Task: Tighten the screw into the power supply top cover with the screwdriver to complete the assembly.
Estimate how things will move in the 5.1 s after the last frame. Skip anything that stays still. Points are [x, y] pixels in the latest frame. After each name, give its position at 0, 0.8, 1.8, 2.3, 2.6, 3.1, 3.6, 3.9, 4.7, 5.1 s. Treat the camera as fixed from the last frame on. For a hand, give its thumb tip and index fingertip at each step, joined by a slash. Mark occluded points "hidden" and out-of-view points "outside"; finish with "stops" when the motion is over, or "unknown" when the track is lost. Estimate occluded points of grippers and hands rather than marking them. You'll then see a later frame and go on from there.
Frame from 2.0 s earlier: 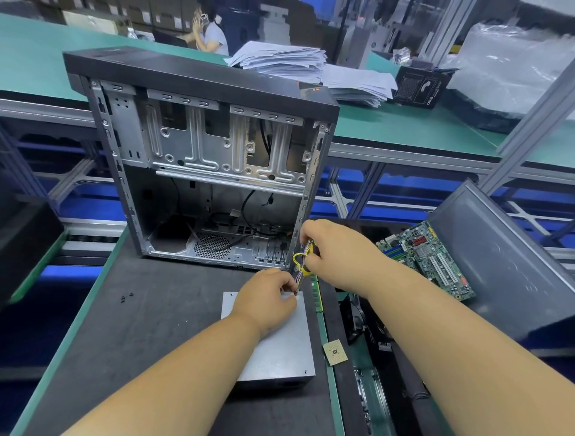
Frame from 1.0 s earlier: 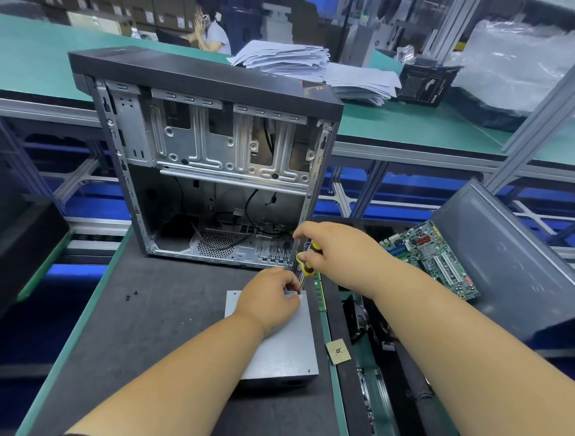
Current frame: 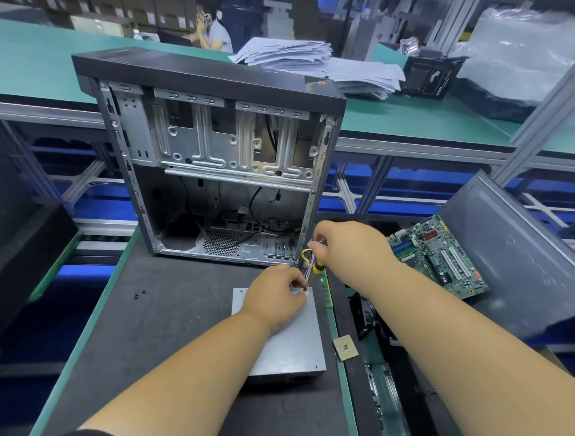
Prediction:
yellow and black screwdriver: [319, 263] [316, 259] [318, 265] [317, 265] [317, 267] [225, 258] [153, 274] [155, 274] [166, 254] [217, 247]
small black screw: hidden hidden hidden hidden hidden hidden hidden [141, 291] [144, 269] [188, 258]
left hand: [301, 292]/[305, 288] [300, 291]/[305, 288] [300, 292]/[306, 289] [301, 293]/[306, 289] [298, 293]/[307, 282] [176, 290]/[184, 277] [120, 309]/[119, 297] [131, 303]/[131, 291] [127, 278]/[137, 268] [181, 256]/[189, 258]
right hand: [310, 237]/[321, 235] [309, 244]/[305, 233] [316, 240]/[325, 239] [314, 247]/[324, 242] [319, 247]/[328, 245] [231, 245]/[236, 249] [161, 263]/[163, 267] [159, 267]/[163, 269] [175, 244]/[174, 248] [229, 238]/[226, 239]

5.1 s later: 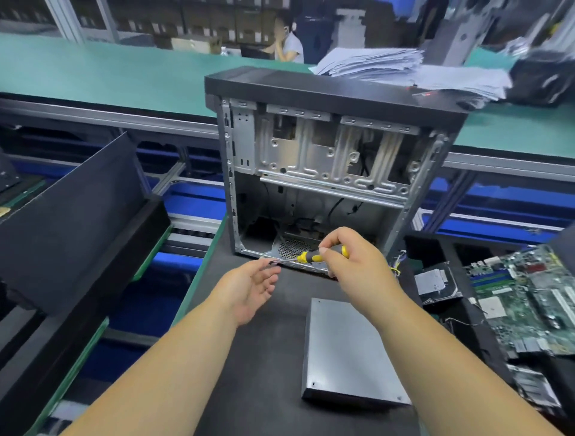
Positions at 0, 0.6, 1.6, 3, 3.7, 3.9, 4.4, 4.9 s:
yellow and black screwdriver: [311, 257] [392, 281] [507, 328] [488, 419] [463, 403] [459, 401] [447, 392] [440, 387]
small black screw: [272, 263] [326, 274] [396, 315] [420, 414] [403, 397] stops
left hand: [267, 260]/[275, 263] [322, 277]/[332, 273] [397, 320]/[414, 327] [392, 417]/[413, 385] [407, 414]/[413, 406] [404, 406]/[409, 404] [404, 407]/[408, 401] [406, 402]/[406, 405]
right hand: [323, 250]/[321, 251] [409, 272]/[404, 274] [534, 312]/[531, 319] [497, 389]/[509, 407] [462, 377]/[473, 383] [465, 387]/[460, 387] [475, 378]/[440, 362] [471, 382]/[433, 364]

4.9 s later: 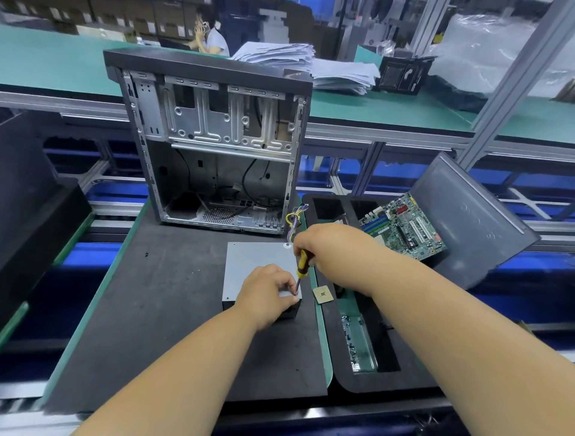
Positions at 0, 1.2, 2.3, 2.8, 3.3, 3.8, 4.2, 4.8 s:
right hand: [320, 255]/[299, 252] [304, 255]/[304, 247] [303, 255]/[311, 246] [309, 251]/[316, 247] [306, 246]/[316, 246] [301, 246]/[316, 250] [295, 256]/[313, 250] [298, 245]/[305, 247]

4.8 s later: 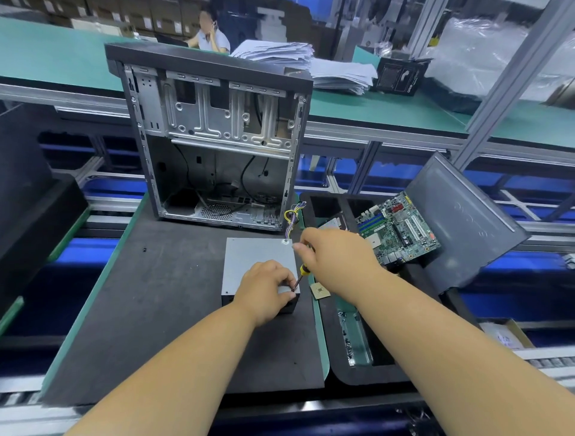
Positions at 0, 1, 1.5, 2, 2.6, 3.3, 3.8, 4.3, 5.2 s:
right hand: [297, 240]/[305, 242] [305, 250]/[303, 242] [306, 248]/[301, 241] [305, 247]/[295, 237] [295, 246]/[297, 232] [306, 247]/[309, 251] [300, 243]/[318, 256] [306, 245]/[313, 253] [303, 248]/[313, 252]

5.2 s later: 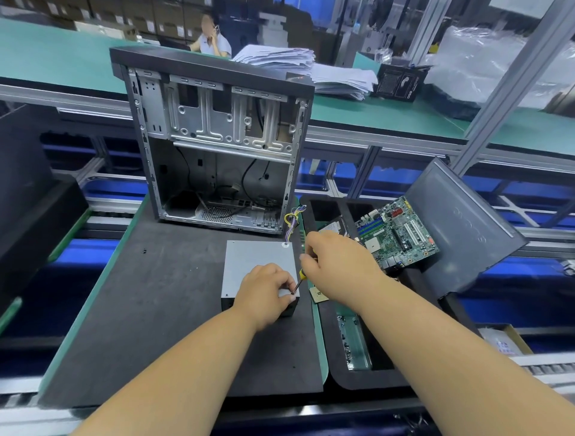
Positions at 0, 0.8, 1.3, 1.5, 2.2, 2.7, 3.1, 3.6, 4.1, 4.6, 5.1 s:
yellow and black screwdriver: [304, 272] [303, 267] [306, 267] [316, 260] [188, 222] [151, 225] [152, 228] [162, 218] [175, 204] [172, 199] [169, 202]
small black screw: hidden hidden hidden hidden hidden [142, 249] [142, 249] [150, 238] [164, 233] [160, 228] [159, 230]
left hand: [295, 294]/[294, 291] [295, 294]/[293, 291] [293, 298]/[294, 292] [285, 293]/[291, 282] [147, 259]/[151, 249] [119, 254]/[123, 245] [127, 253]/[128, 245] [137, 243]/[141, 237] [159, 229]/[163, 229] [155, 228]/[159, 224] [158, 228]/[159, 226]
right hand: [303, 252]/[313, 256] [299, 257]/[311, 252] [302, 251]/[314, 250] [319, 244]/[324, 250] [200, 213]/[193, 214] [159, 222]/[153, 222] [159, 224]/[153, 224] [171, 214]/[163, 213] [190, 197]/[179, 196] [188, 192]/[178, 192] [185, 199]/[172, 194]

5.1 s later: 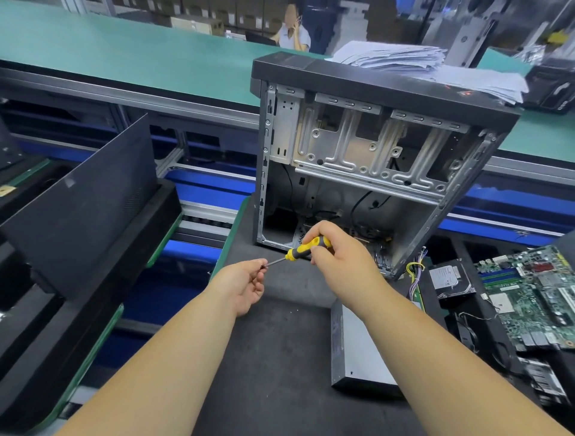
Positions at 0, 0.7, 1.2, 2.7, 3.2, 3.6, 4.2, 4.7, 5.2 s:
yellow and black screwdriver: [299, 252] [356, 254] [428, 253] [373, 264] [374, 264] [372, 266] [378, 265] [372, 267] [371, 265]
small black screw: [266, 265] [306, 263] [351, 260] [349, 292] stops
left hand: [266, 264]/[269, 264] [303, 262]/[308, 263] [340, 259]/[354, 258] [354, 294]/[353, 291] stops
right hand: [317, 249]/[305, 244] [367, 249]/[369, 247] [445, 246]/[449, 245] [385, 257]/[370, 257] [370, 243]/[382, 250] [361, 241]/[378, 248] [367, 231]/[400, 248] [363, 235]/[390, 245] [367, 252]/[377, 241]

